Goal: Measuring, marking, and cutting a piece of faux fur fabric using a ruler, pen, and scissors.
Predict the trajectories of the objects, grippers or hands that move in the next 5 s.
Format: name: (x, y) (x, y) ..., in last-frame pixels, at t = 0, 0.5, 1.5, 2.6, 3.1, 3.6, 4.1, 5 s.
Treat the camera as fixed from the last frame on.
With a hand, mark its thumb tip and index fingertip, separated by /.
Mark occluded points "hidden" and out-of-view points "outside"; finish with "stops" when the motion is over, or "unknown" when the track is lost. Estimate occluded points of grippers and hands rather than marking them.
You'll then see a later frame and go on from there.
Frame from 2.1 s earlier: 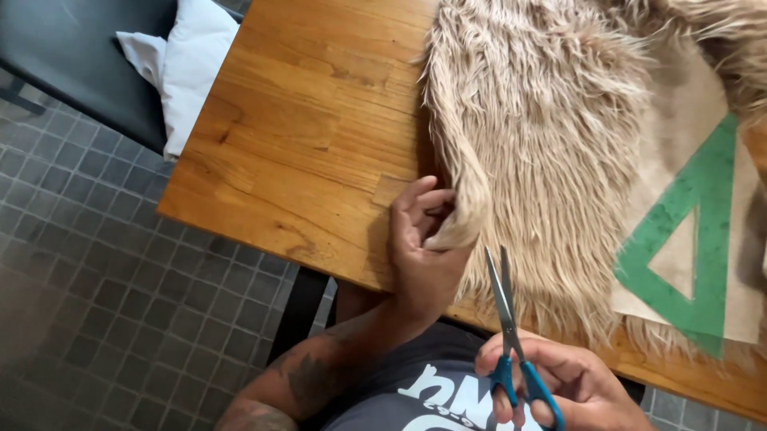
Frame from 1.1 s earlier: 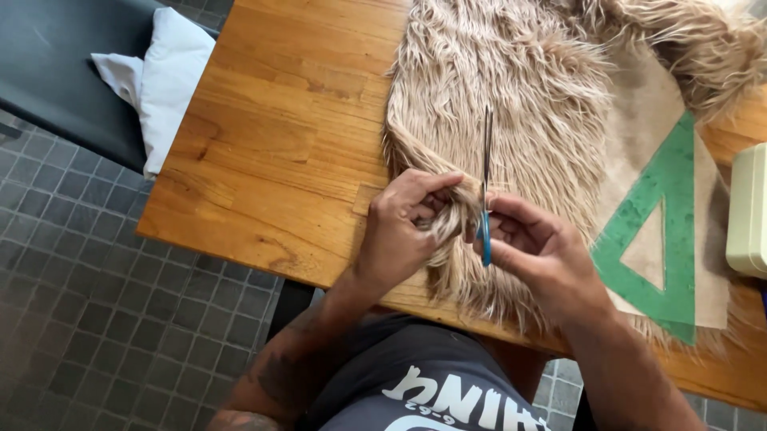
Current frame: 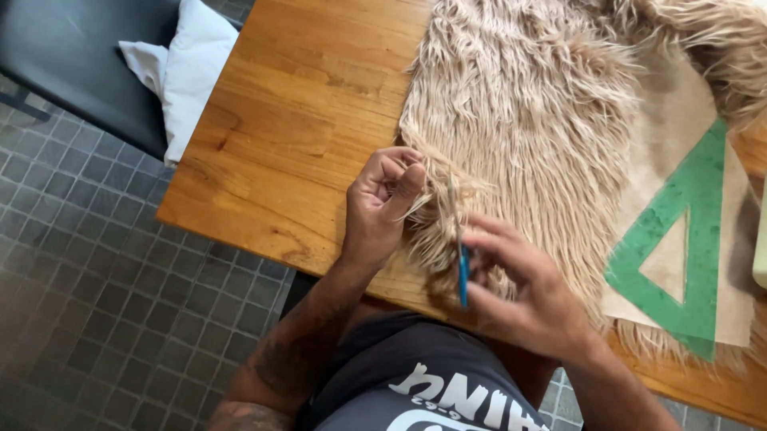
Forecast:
blue-handled scissors: (459, 239) (520, 175) (482, 296) (421, 293) (445, 286) (448, 292) (454, 289) (452, 271)
beige faux fur fabric: (527, 144) (522, 135) (520, 144) (504, 151) (491, 148) (489, 150) (494, 151) (505, 142)
left hand: (417, 171)/(407, 194) (419, 188)/(390, 193) (449, 220)/(447, 184) (419, 262)/(400, 260) (433, 269)/(422, 266) (436, 279)/(425, 271) (439, 277)/(424, 275) (425, 268)/(419, 279)
right hand: (464, 292)/(457, 241) (522, 209)/(503, 184) (502, 352)/(477, 309) (426, 333)/(419, 308) (442, 327)/(441, 308) (447, 341)/(445, 315) (455, 334)/(452, 312) (450, 316)/(448, 305)

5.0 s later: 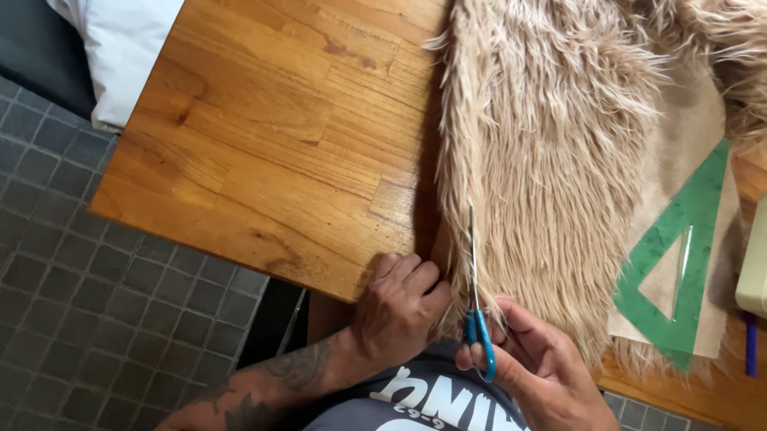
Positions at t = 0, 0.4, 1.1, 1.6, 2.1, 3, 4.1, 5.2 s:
blue-handled scissors: (475, 295) (467, 283) (451, 262) (453, 250) (453, 227) (451, 191) (454, 154) (456, 103)
beige faux fur fabric: (551, 156) (550, 152) (544, 153) (551, 147) (557, 140) (557, 132) (559, 127) (566, 123)
left hand: (444, 290)/(436, 301) (449, 294)/(445, 287) (450, 292)/(441, 289) (447, 296)/(439, 292) (442, 292)/(439, 292) (442, 285)/(441, 289) (436, 287)/(428, 314) (442, 293)/(432, 315)
right hand: (475, 349)/(467, 331) (470, 338)/(455, 301) (457, 309)/(437, 282) (452, 296)/(437, 271) (449, 272)/(438, 250) (454, 226)/(441, 214) (453, 186)/(440, 184) (455, 131)/(448, 127)

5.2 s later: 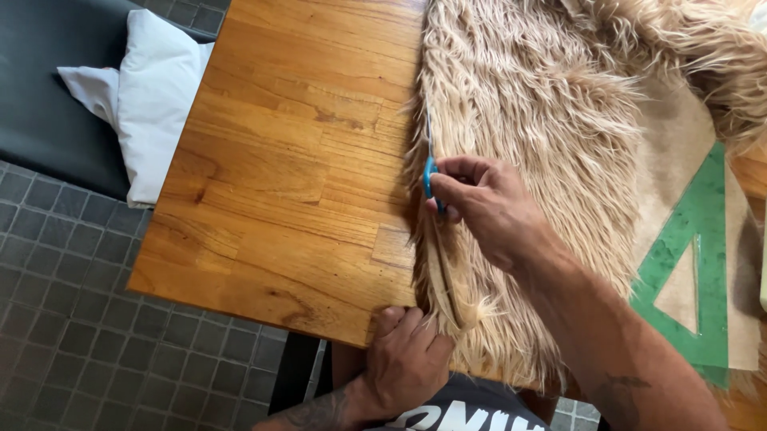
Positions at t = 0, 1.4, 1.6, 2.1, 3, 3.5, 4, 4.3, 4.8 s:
blue-handled scissors: (430, 156) (426, 116) (424, 109) (422, 90) (450, 81) (430, 82) (424, 85) (416, 74) (415, 68)
beige faux fur fabric: (537, 158) (540, 151) (544, 147) (548, 146) (569, 137) (567, 136) (560, 129) (560, 123) (557, 113)
left hand: (443, 332)/(438, 354) (445, 335)/(442, 356) (445, 335)/(442, 354) (446, 336)/(442, 355) (436, 129)/(418, 87) (440, 133)/(439, 138) (451, 147)/(448, 155) (448, 156)/(448, 159) (446, 166)/(447, 169)
right hand: (432, 181)/(426, 177) (432, 134)/(423, 138) (431, 118)/(422, 128) (425, 100)/(420, 114) (446, 110)/(442, 104) (416, 91)/(430, 117) (416, 106)/(424, 116) (416, 91)/(426, 106) (409, 78)/(426, 91)

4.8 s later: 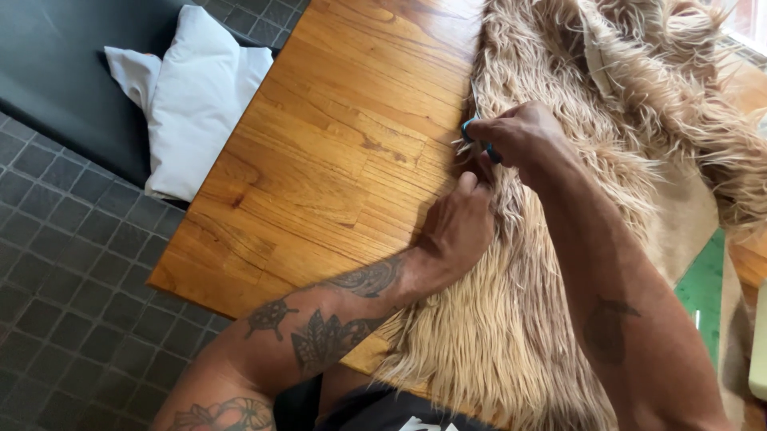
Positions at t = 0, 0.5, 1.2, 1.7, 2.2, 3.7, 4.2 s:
blue-handled scissors: (473, 121) (467, 108) (470, 84) (476, 62) (484, 47) (494, 15) (496, 5)
beige faux fur fabric: (599, 186) (595, 187) (582, 187) (580, 184) (586, 181) (611, 159) (610, 153)
left hand: (485, 213)/(484, 216) (483, 210)/(483, 213) (483, 212)/(472, 222) (471, 206)/(474, 219) (482, 197)/(473, 211) (480, 208)/(479, 214) (484, 204)/(480, 208)
right hand: (467, 129)/(480, 143) (455, 118)/(476, 130) (449, 113)/(471, 117) (445, 97)/(468, 99) (460, 88)/(474, 89) (478, 58)/(490, 57) (484, 44)/(491, 46)

